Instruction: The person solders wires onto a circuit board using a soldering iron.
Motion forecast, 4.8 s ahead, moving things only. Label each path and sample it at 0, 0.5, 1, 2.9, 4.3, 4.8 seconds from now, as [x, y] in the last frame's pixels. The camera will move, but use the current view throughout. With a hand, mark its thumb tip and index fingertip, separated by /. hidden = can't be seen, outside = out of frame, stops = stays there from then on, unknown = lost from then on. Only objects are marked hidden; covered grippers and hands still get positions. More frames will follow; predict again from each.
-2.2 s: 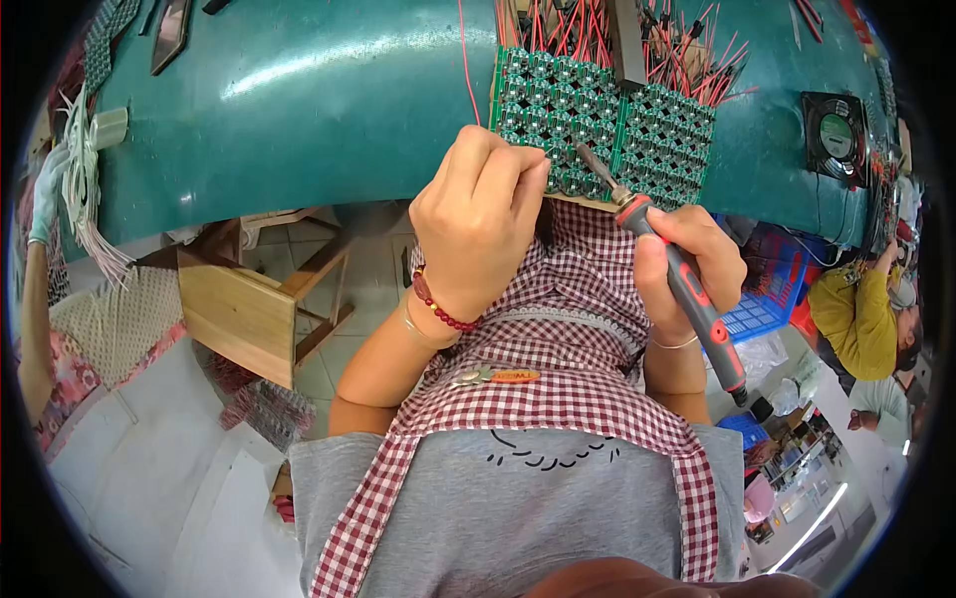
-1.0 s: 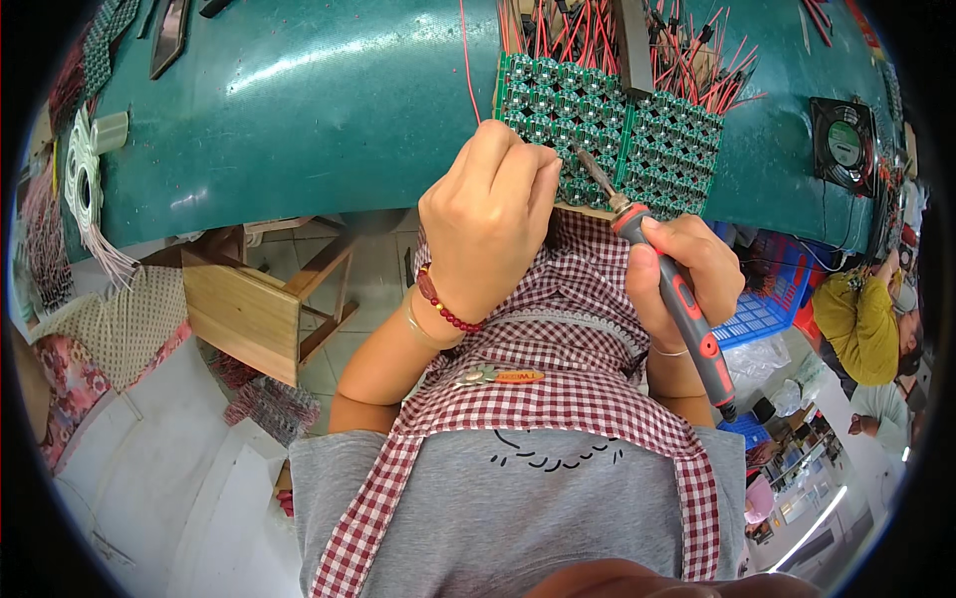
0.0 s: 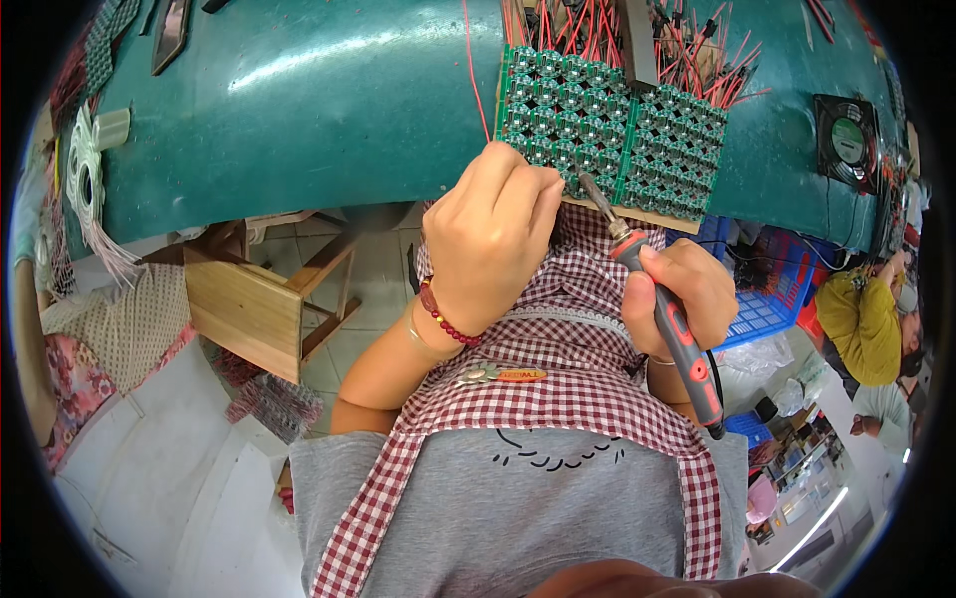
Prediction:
grey and red soldering iron: [660, 299] [670, 321] [649, 317] [673, 243] [721, 248] [687, 224]
thin silver solder wire: [568, 178] [555, 175] [548, 204] [570, 132] [556, 113] [570, 107]
left hand: [546, 178]/[541, 179] [529, 194]/[534, 182] [531, 215]/[530, 211] [550, 141]/[537, 141] [535, 115]/[526, 110] [549, 113]/[536, 113]
right hand: [630, 267]/[645, 251] [640, 297]/[659, 282] [621, 293]/[635, 277] [642, 214]/[657, 193] [694, 217]/[713, 201] [655, 201]/[672, 182]

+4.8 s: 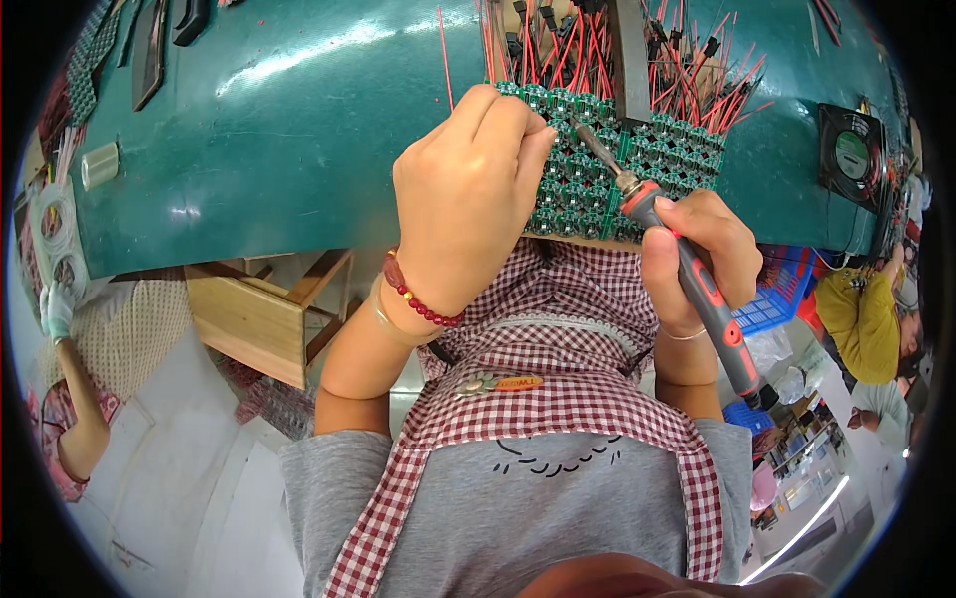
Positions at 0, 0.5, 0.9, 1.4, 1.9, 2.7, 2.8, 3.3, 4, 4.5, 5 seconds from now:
grey and red soldering iron: [678, 251] [681, 256] [674, 251] [676, 251] [674, 247] [664, 262] [658, 260] [634, 267] [657, 264] [667, 297] [642, 287]
thin silver solder wire: [562, 127] [566, 129] [568, 126] hidden hidden [568, 126] [568, 125] [575, 124] [567, 148] [561, 165] [566, 151]
left hand: [540, 134]/[526, 135] [542, 132]/[529, 134] [547, 130]/[534, 132] [554, 128]/[539, 127] [536, 128]/[532, 126] [541, 131]/[532, 133] [543, 131]/[534, 133] [552, 126]/[547, 126] [555, 131]/[551, 126] [542, 168]/[534, 165] [548, 159]/[542, 157]
right hand: [646, 226]/[664, 210] [646, 229]/[665, 213] [642, 224]/[659, 205] [647, 222]/[661, 205] [642, 217]/[657, 199] [635, 225]/[648, 212] [631, 225]/[642, 212] [608, 232]/[622, 216] [628, 227]/[643, 210] [642, 264]/[659, 248] [615, 251]/[625, 236]

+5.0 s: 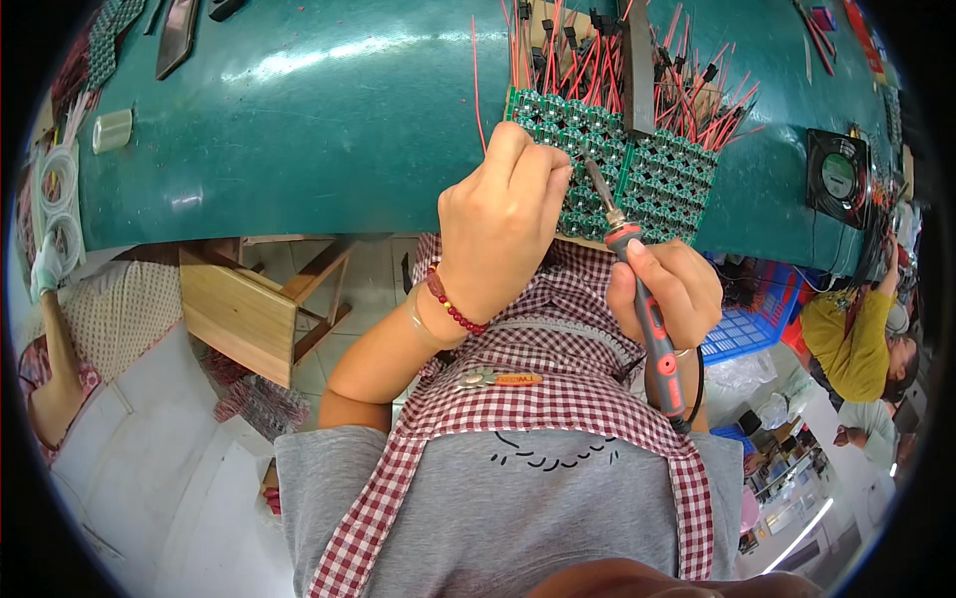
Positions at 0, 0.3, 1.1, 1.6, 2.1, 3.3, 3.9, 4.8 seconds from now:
grey and red soldering iron: [642, 292] [634, 290] [644, 285] [698, 305] [654, 286] [655, 273] [672, 276] [808, 318]
thin silver solder wire: [577, 161] [577, 161] [580, 160] [574, 185] [566, 177] [564, 168] [560, 171] hidden
left hand: [559, 168]/[554, 165] [558, 167]/[547, 165] [563, 164]/[556, 162] [549, 190]/[530, 191] [544, 192]/[529, 192] [537, 179]/[529, 185] [535, 184]/[528, 190] [501, 215]/[492, 224]
right hand: [617, 258]/[628, 242] [613, 265]/[627, 243] [617, 254]/[631, 236] [668, 289]/[694, 263] [625, 257]/[648, 241] [624, 232]/[639, 221] [639, 232]/[657, 221] [820, 321]/[817, 310]

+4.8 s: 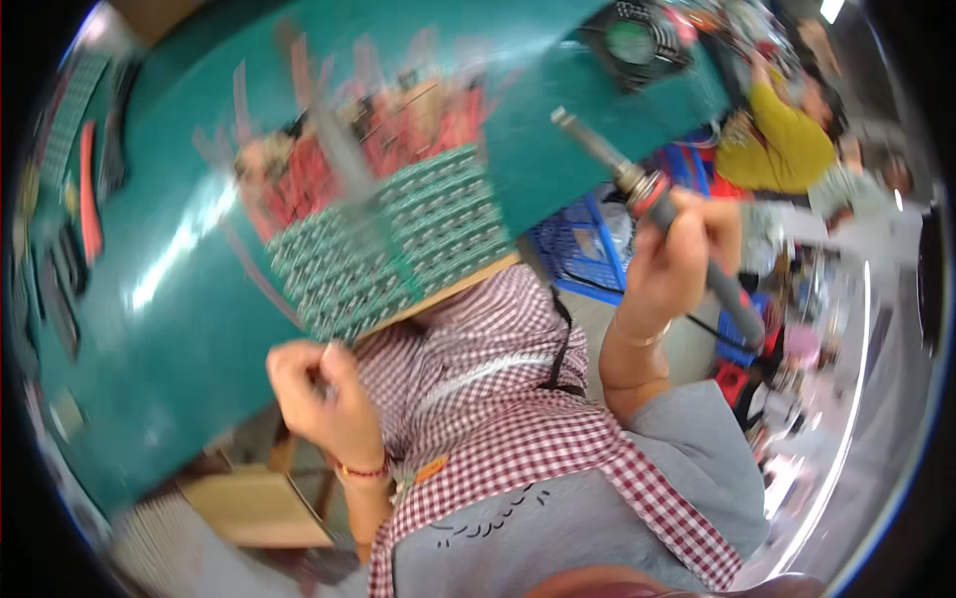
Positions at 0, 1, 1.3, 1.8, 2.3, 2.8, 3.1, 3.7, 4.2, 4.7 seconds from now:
grey and red soldering iron: [675, 221] [633, 254] [617, 266] [486, 333] [468, 324] [490, 317] [482, 314] [511, 338] [511, 349] [495, 361]
thin silver solder wire: hidden hidden [345, 342] [348, 298] [343, 297] [351, 280] [350, 276] [349, 289] [365, 303] [364, 296]
left hand: [327, 346]/[323, 359] [301, 383]/[279, 355] [336, 350]/[329, 361] [344, 328]/[338, 345] [344, 328]/[339, 347] [347, 307]/[339, 319] [348, 302]/[339, 312] [348, 316]/[334, 322] [357, 327]/[348, 336] [357, 319]/[347, 323]
right hand: [690, 215]/[683, 204] [787, 57]/[775, 46] [621, 268]/[618, 214] [450, 310]/[443, 293] [422, 300]/[415, 284] [448, 294]/[438, 279] [440, 294]/[430, 280] [460, 320]/[464, 300] [479, 339]/[474, 315] [462, 347]/[453, 332]

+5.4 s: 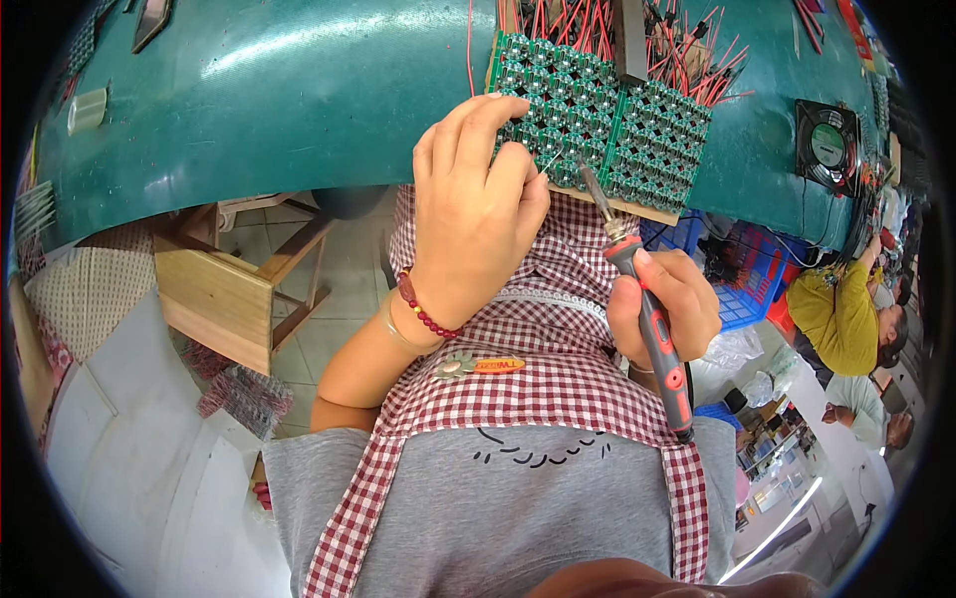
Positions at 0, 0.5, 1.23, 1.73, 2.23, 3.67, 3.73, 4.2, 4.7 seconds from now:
grey and red soldering iron: [644, 299] [624, 290] [633, 295] [627, 284] [622, 300] [639, 317] [644, 311] [638, 298] [651, 293]
thin silver solder wire: [554, 161] [553, 165] [544, 173] [548, 170] [546, 167] [546, 188] [550, 188] [557, 185] [563, 186]
left hand: [525, 176]/[518, 168] [528, 177]/[521, 168] [517, 181]/[513, 181] [524, 175]/[520, 180] [524, 170]/[519, 174] [531, 195]/[514, 198] [536, 196]/[520, 198] [544, 193]/[530, 195] [549, 190]/[536, 192]
right hand: [618, 269]/[639, 250] [595, 262]/[609, 242] [603, 266]/[625, 251] [599, 255]/[618, 239] [598, 270]/[614, 252] [613, 286]/[633, 273] [620, 284]/[639, 268] [611, 273]/[628, 257] unknown

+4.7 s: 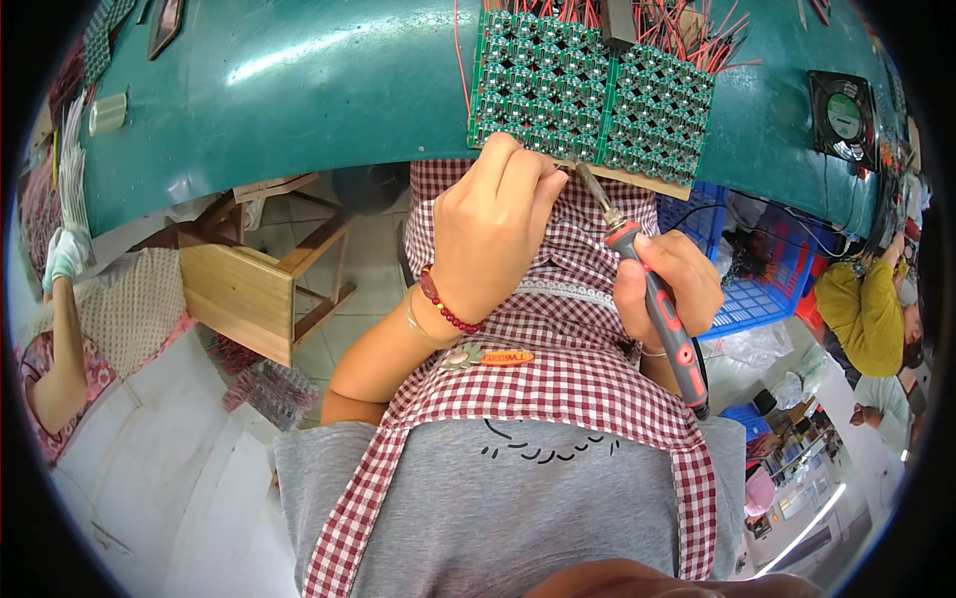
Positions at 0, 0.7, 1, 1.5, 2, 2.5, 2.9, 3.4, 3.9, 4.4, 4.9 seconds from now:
grey and red soldering iron: [662, 277] [682, 267] [668, 256] [666, 256] [686, 254] [674, 230] [678, 230] [691, 211] [677, 218] [683, 220] [688, 215]
thin silver solder wire: [566, 167] [558, 156] [564, 147] [568, 145] [557, 126] [564, 119] [570, 115] [573, 93] [565, 97] hidden hidden
left hand: [553, 173]/[538, 174] [536, 160]/[526, 157] [542, 153]/[533, 152] [551, 150]/[541, 150] [538, 136]/[532, 131] [539, 124]/[537, 122] [552, 121]/[548, 119] [554, 101]/[543, 99] [544, 102]/[536, 102] [560, 100]/[552, 97] [567, 96]/[558, 91]

